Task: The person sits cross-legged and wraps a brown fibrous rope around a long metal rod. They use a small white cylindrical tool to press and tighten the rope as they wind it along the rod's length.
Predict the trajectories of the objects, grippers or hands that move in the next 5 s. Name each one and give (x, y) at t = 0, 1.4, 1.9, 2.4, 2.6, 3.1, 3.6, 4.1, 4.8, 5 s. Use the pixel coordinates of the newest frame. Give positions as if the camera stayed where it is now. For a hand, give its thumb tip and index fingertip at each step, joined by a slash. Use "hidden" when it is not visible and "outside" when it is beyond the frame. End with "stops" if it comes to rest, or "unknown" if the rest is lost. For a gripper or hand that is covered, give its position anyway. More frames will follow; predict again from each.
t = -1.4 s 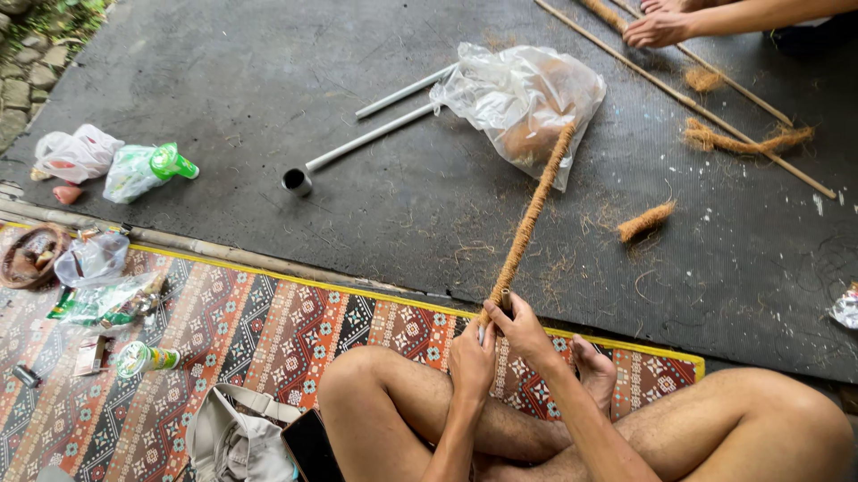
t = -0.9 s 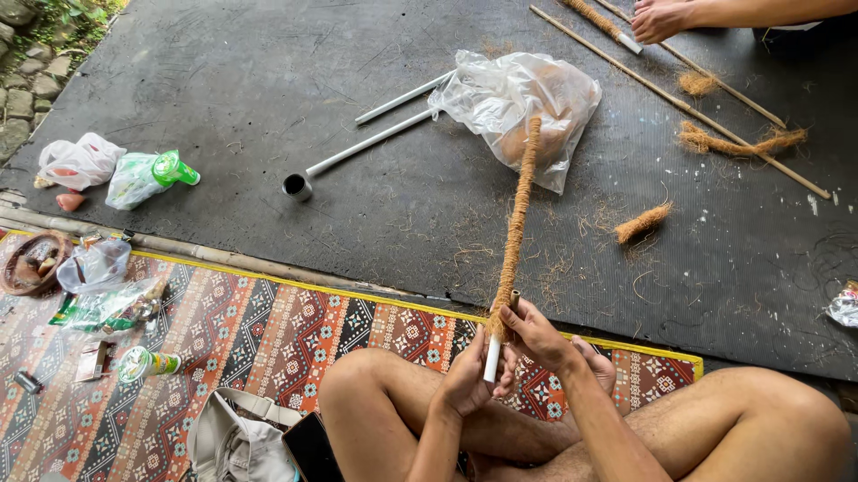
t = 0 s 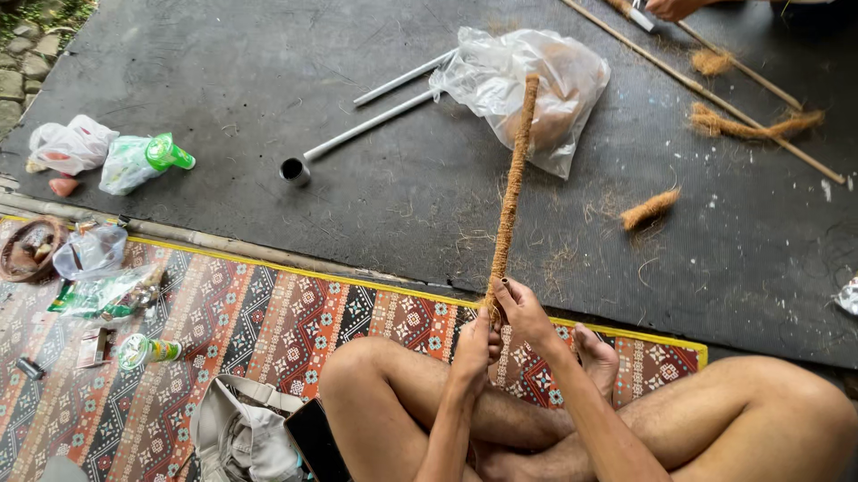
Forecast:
coir-wrapped rod: (508, 210) (529, 210) (525, 187) (539, 196) (537, 213) (521, 220) (520, 204) (521, 203) (535, 204) (551, 206)
small thread spool tube: (507, 285) (524, 295) (517, 303) (521, 297) (530, 294) (522, 308) (516, 291) (527, 289) (518, 299) (521, 302)
left hand: (483, 309)/(496, 332) (471, 309)/(511, 347) (505, 324)/(508, 345) (506, 319)/(510, 341) (482, 312)/(523, 346) (482, 321)/(521, 340) (496, 312)/(505, 335) (496, 311)/(514, 323) (505, 308)/(503, 312) (514, 312)/(505, 316)
right hand: (495, 285)/(492, 301) (508, 303)/(498, 304) (501, 315)/(493, 311) (500, 304)/(495, 304) (511, 303)/(505, 303) (507, 317)/(497, 317) (505, 291)/(485, 293) (517, 285)/(511, 300) (501, 295)/(504, 298) (505, 302)/(517, 307)

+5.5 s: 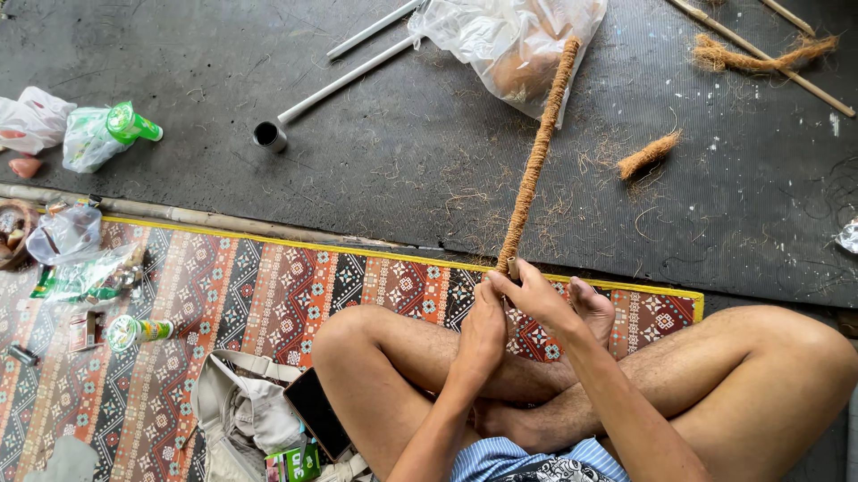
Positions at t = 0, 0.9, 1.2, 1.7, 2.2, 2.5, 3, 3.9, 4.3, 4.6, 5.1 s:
coir-wrapped rod: (532, 174) (534, 161) (532, 162) (564, 157) (533, 169) (526, 161) (526, 159) (550, 163) (530, 172) (526, 165) (519, 159)
left hand: (500, 302)/(493, 291) (480, 285)/(490, 311) (483, 280)/(493, 303) (490, 277)/(484, 281) (476, 283)/(504, 314) (482, 281)/(495, 299) (487, 275)/(487, 286) (491, 278)/(483, 282) (471, 278)/(503, 290) (477, 279)/(492, 298) (482, 274)/(487, 276)
right hand: (493, 277)/(493, 271) (498, 273)/(481, 269) (507, 251)/(481, 257) (500, 260)/(483, 265) (496, 282)/(485, 282) (494, 265)/(476, 265) (495, 262)/(481, 262) (493, 258)/(491, 273) (495, 266)/(494, 279) (492, 264)/(478, 270) (501, 256)/(481, 257)

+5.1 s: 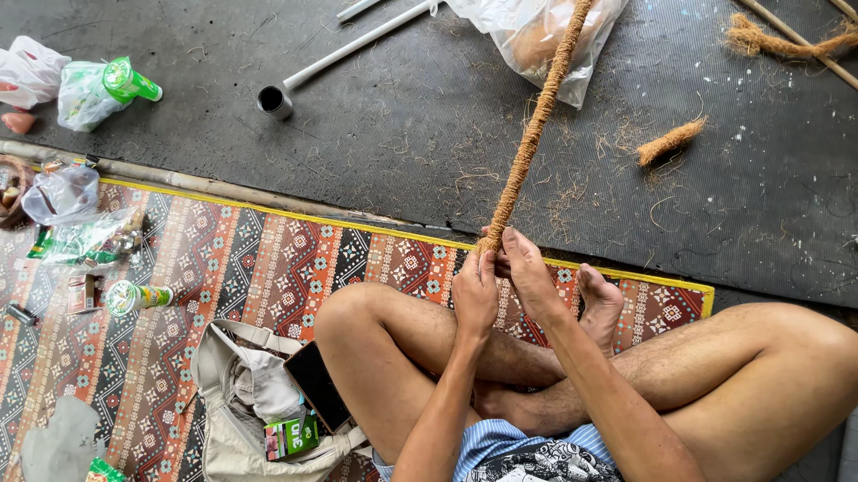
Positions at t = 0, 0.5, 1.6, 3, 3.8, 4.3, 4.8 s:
coir-wrapped rod: (535, 130) (536, 133) (535, 140) (525, 161) (509, 140) (549, 149) (545, 151)
left hand: (488, 251)/(493, 253) (488, 256)/(492, 253) (489, 262)/(496, 287) (506, 272)/(520, 283) (489, 260)/(496, 277) (500, 268)/(492, 274) (483, 264)/(517, 289)
right hand: (509, 233)/(488, 234) (503, 233)/(497, 241) (504, 246)/(491, 240) (514, 238)/(506, 256) (506, 238)/(505, 253) (501, 238)/(505, 261) (510, 242)/(507, 264)

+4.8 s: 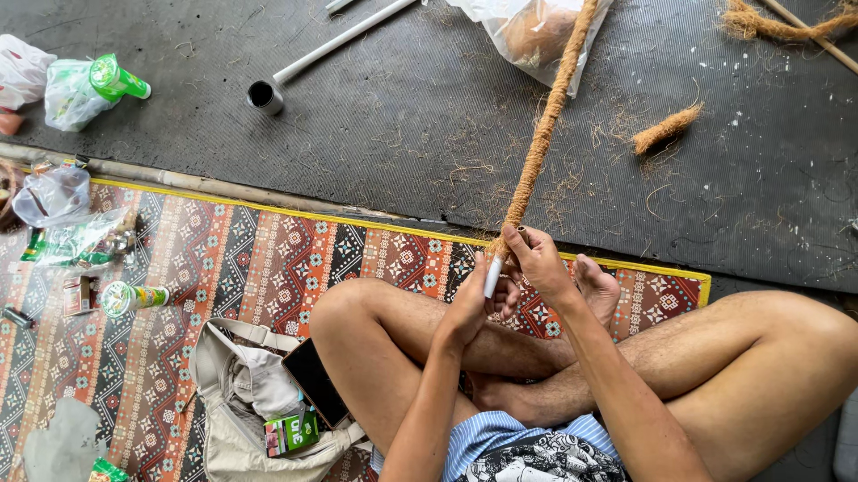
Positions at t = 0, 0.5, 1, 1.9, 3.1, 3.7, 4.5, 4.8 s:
coir-wrapped rod: (542, 139) (539, 138) (534, 144) (529, 136) (553, 138) (548, 147) (512, 141) (532, 143)
left hand: (481, 255)/(515, 279) (480, 256)/(493, 278) (481, 263)/(505, 274) (493, 250)/(494, 244) (495, 253)/(492, 253) (480, 258)/(508, 282) (488, 250)/(498, 269) (490, 250)/(486, 256)
right hand: (508, 232)/(506, 255) (499, 247)/(487, 259) (504, 238)/(495, 255) (501, 236)/(500, 231) (507, 232)/(497, 232) (502, 247)/(499, 238) (503, 232)/(499, 241) (501, 234)/(498, 237)

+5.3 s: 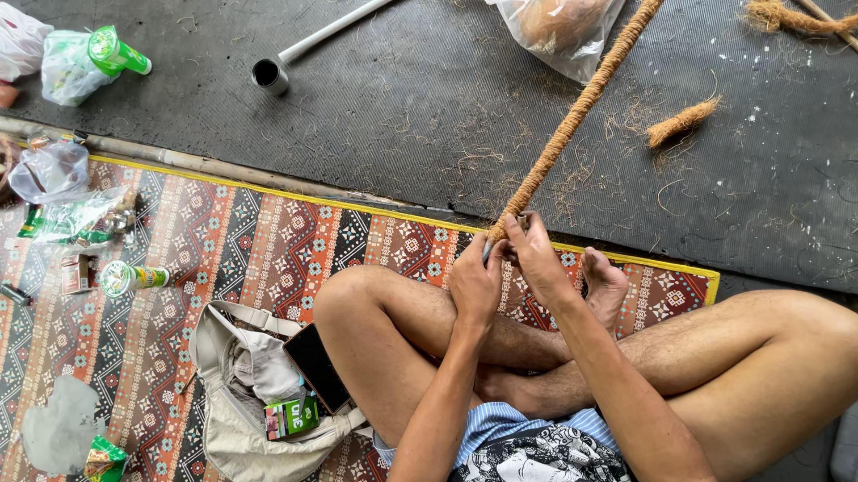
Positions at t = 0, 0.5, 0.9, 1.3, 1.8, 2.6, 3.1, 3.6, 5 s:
coir-wrapped rod: (570, 126) (557, 135) (530, 125) (550, 128) (599, 127) (536, 124) (563, 124) (551, 133) (550, 157)
small thread spool tube: (523, 221) (533, 226) (517, 223) (521, 228) (526, 227) (521, 224) (518, 225) (529, 236) (517, 281)
left hand: (503, 240)/(492, 246) (492, 244)/(518, 277) (496, 244)/(505, 262) (499, 242)/(503, 244) (506, 246)/(497, 251) (495, 239)/(508, 253) (499, 240)/(493, 242) (496, 249)/(509, 277) (487, 291)/(492, 318)
right hand: (511, 219)/(508, 221) (518, 230)/(510, 222) (505, 222)/(499, 221) (507, 220)/(502, 223) (508, 224)/(509, 228) (509, 223)/(495, 212) (505, 226)/(494, 219) (508, 240)/(498, 240) (497, 281)/(489, 283)

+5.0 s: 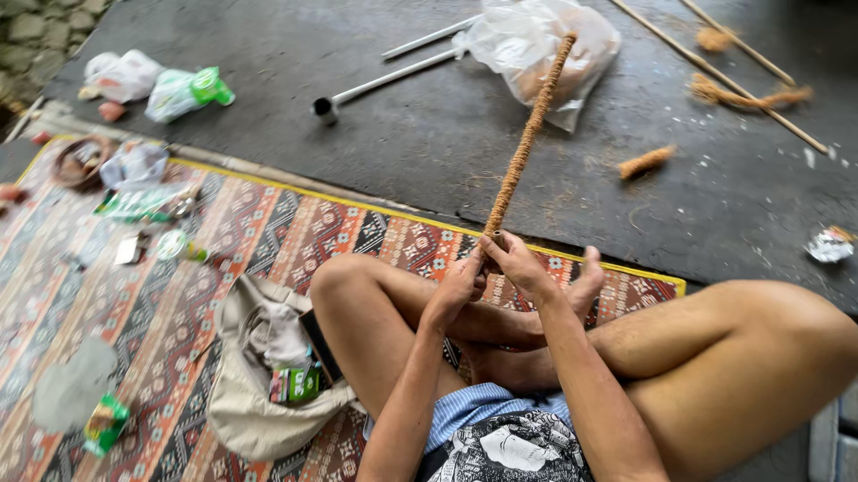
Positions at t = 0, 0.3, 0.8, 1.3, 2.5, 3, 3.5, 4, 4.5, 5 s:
coir-wrapped rod: (526, 145) (491, 178) (508, 239) (501, 227) (506, 181) (506, 175) (498, 189) (494, 193) (495, 203) (500, 218)
small thread spool tube: (500, 241) (484, 258) hidden hidden (499, 257) (497, 257) (495, 258) (493, 259) (496, 258) (502, 261)
black smartphone: (320, 345) (320, 345) (320, 345) (320, 345) (320, 345) (320, 345) (320, 345) (322, 347) (285, 360) (286, 358)
left hand: (477, 251)/(480, 276) (477, 279)/(478, 268) (489, 281)/(486, 288) (492, 260)/(508, 279) (490, 263)/(497, 281) (475, 256)/(475, 256) (430, 277)/(419, 265) (335, 348)/(291, 329) (307, 349)/(250, 346) (413, 288)/(397, 276)
right hand: (484, 238)/(479, 244) (470, 260)/(471, 267) (476, 262)/(472, 269) (475, 246)/(471, 251) (485, 253)/(478, 259) (484, 254)/(476, 263) (485, 257)/(483, 270) (483, 260)/(486, 273) (486, 258)/(487, 272) (493, 259)/(496, 273)

